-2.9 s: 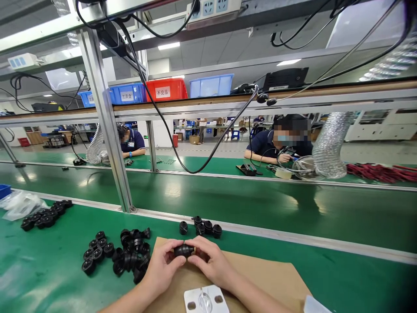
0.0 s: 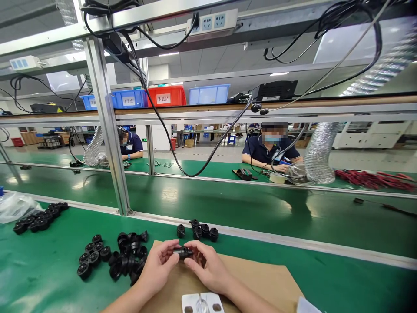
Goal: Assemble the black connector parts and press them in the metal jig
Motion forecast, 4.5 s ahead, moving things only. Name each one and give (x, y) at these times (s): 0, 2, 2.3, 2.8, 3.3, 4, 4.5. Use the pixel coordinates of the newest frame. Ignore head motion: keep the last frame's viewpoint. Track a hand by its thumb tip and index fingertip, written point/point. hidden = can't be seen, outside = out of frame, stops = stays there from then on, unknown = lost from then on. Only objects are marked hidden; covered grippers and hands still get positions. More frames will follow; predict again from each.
black cylindrical connector body: hidden hidden (136, 228) (174, 262) (178, 256) stops
black connector cap: hidden (142, 234) (175, 248) (187, 255) (188, 249) (186, 253) (186, 255)
left hand: (181, 254)/(181, 241) (101, 229)/(103, 225) (139, 230)/(143, 222) (178, 273)/(179, 257) (183, 267)/(186, 251) (181, 262)/(186, 244) (182, 265)/(184, 251)
right hand: (186, 260)/(184, 251) (145, 243)/(140, 236) (175, 240)/(169, 237) (187, 251)/(183, 245) (191, 250)/(185, 241) (187, 259)/(183, 250) (186, 259)/(184, 248)

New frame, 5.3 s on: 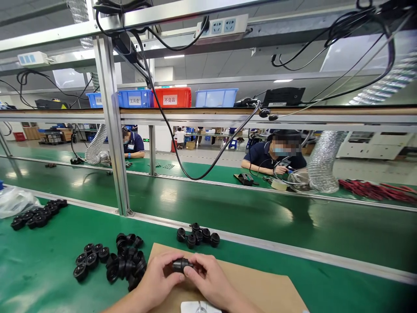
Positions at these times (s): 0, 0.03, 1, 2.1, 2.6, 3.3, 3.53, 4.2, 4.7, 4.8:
black cylindrical connector body: (178, 265) (177, 264) (180, 266) (179, 259) (198, 248) hidden hidden hidden hidden hidden
black connector cap: (186, 265) (186, 264) (188, 267) (188, 259) (203, 250) hidden hidden hidden hidden hidden
black cylindrical connector body: hidden hidden hidden hidden hidden hidden hidden (104, 231) (168, 260) (175, 266)
black connector cap: hidden hidden hidden hidden hidden hidden hidden (165, 242) (190, 249) (192, 248)
left hand: (182, 276)/(186, 256) (182, 277)/(185, 256) (187, 275)/(191, 258) (178, 270)/(184, 245) (173, 269)/(182, 264) (99, 245)/(98, 243) (97, 241)/(101, 239) (105, 234)/(107, 228) (168, 266)/(175, 253) (176, 276)/(185, 263)
right hand: (185, 268)/(188, 273) (185, 267)/(188, 274) (188, 262)/(185, 260) (184, 265)/(183, 258) (195, 249)/(197, 246) (178, 258)/(172, 253) (152, 256)/(134, 244) (165, 239)/(164, 235) (194, 246)/(188, 243) (196, 245)/(189, 242)

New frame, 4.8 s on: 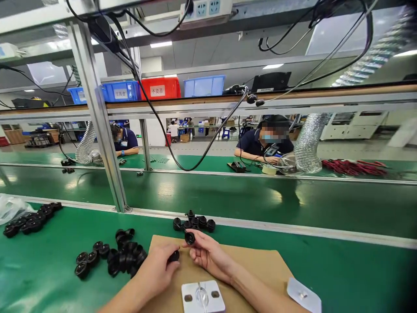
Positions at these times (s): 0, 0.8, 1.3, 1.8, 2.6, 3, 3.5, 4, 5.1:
black cylindrical connector body: (174, 256) (179, 250) (179, 250) (178, 250) (178, 250) (179, 250) (180, 250) (181, 246) (210, 235)
black connector cap: (190, 237) (189, 244) (187, 248) (186, 249) (187, 249) (187, 250) (188, 251) (189, 247) (214, 233)
left hand: (176, 264)/(183, 252) (183, 260)/(183, 243) (185, 260)/(188, 243) (181, 257)/(185, 241) (181, 258)/(186, 243) (181, 259)/(186, 244) (184, 257)/(186, 244) (178, 248)/(179, 232) (145, 234)/(152, 230)
right hand: (193, 234)/(187, 232) (190, 250)/(184, 239) (189, 255)/(182, 243) (187, 255)/(182, 245) (188, 255)/(183, 248) (189, 255)/(183, 248) (191, 246)/(190, 255) (187, 252)/(184, 244) (210, 234)/(210, 235)

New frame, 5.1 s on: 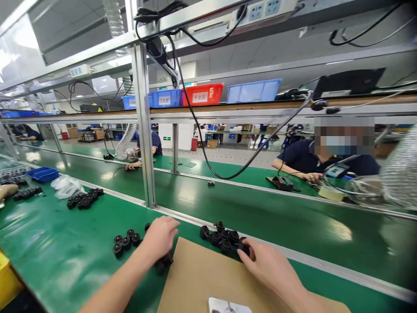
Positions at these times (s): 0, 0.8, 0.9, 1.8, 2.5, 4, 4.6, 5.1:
black cylindrical connector body: hidden hidden hidden (174, 231) (204, 260) (203, 255) (201, 257) (195, 250)
black connector cap: hidden hidden hidden (200, 242) (219, 256) (213, 257) (210, 260) (204, 252)
left hand: (173, 231)/(179, 228) (139, 224)/(136, 224) (139, 224)/(136, 224) (172, 234)/(178, 225) (208, 273)/(207, 260) (207, 266)/(212, 252) (207, 266)/(210, 252) unknown
right hand: (242, 250)/(242, 250) (163, 240)/(159, 226) (158, 240)/(158, 228) (200, 242)/(195, 236) (217, 261)/(214, 252) (213, 264)/(206, 252) (214, 254)/(211, 265) (201, 262)/(203, 255)

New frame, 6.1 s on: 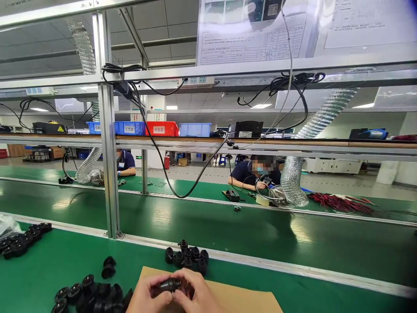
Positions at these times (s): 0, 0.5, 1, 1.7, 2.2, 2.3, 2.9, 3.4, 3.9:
black cylindrical connector body: (165, 285) (167, 287) (173, 282) (171, 279) (170, 280) (182, 276) (214, 267) (212, 261) (212, 261)
black connector cap: (175, 284) (176, 285) (181, 282) (179, 278) (178, 279) (190, 274) (218, 265) (213, 257) (213, 257)
black cylindrical connector body: hidden hidden hidden hidden hidden hidden hidden (92, 272) (153, 284)
black connector cap: hidden hidden hidden hidden hidden hidden (129, 304) (123, 301) (187, 285)
left hand: (176, 296)/(177, 278) (176, 295)/(179, 280) (172, 283)/(174, 271) (173, 287)/(172, 268) (170, 294)/(173, 270) (170, 306)/(171, 265) (81, 287)/(99, 268) (81, 281)/(92, 273) (151, 286)/(152, 284)
right hand: (175, 296)/(171, 283) (177, 293)/(171, 283) (178, 286)/(174, 279) (179, 281)/(176, 279) (178, 279)/(176, 278) (188, 277)/(187, 277) (216, 263)/(215, 262) (124, 312)/(125, 295) (187, 298)/(182, 276)

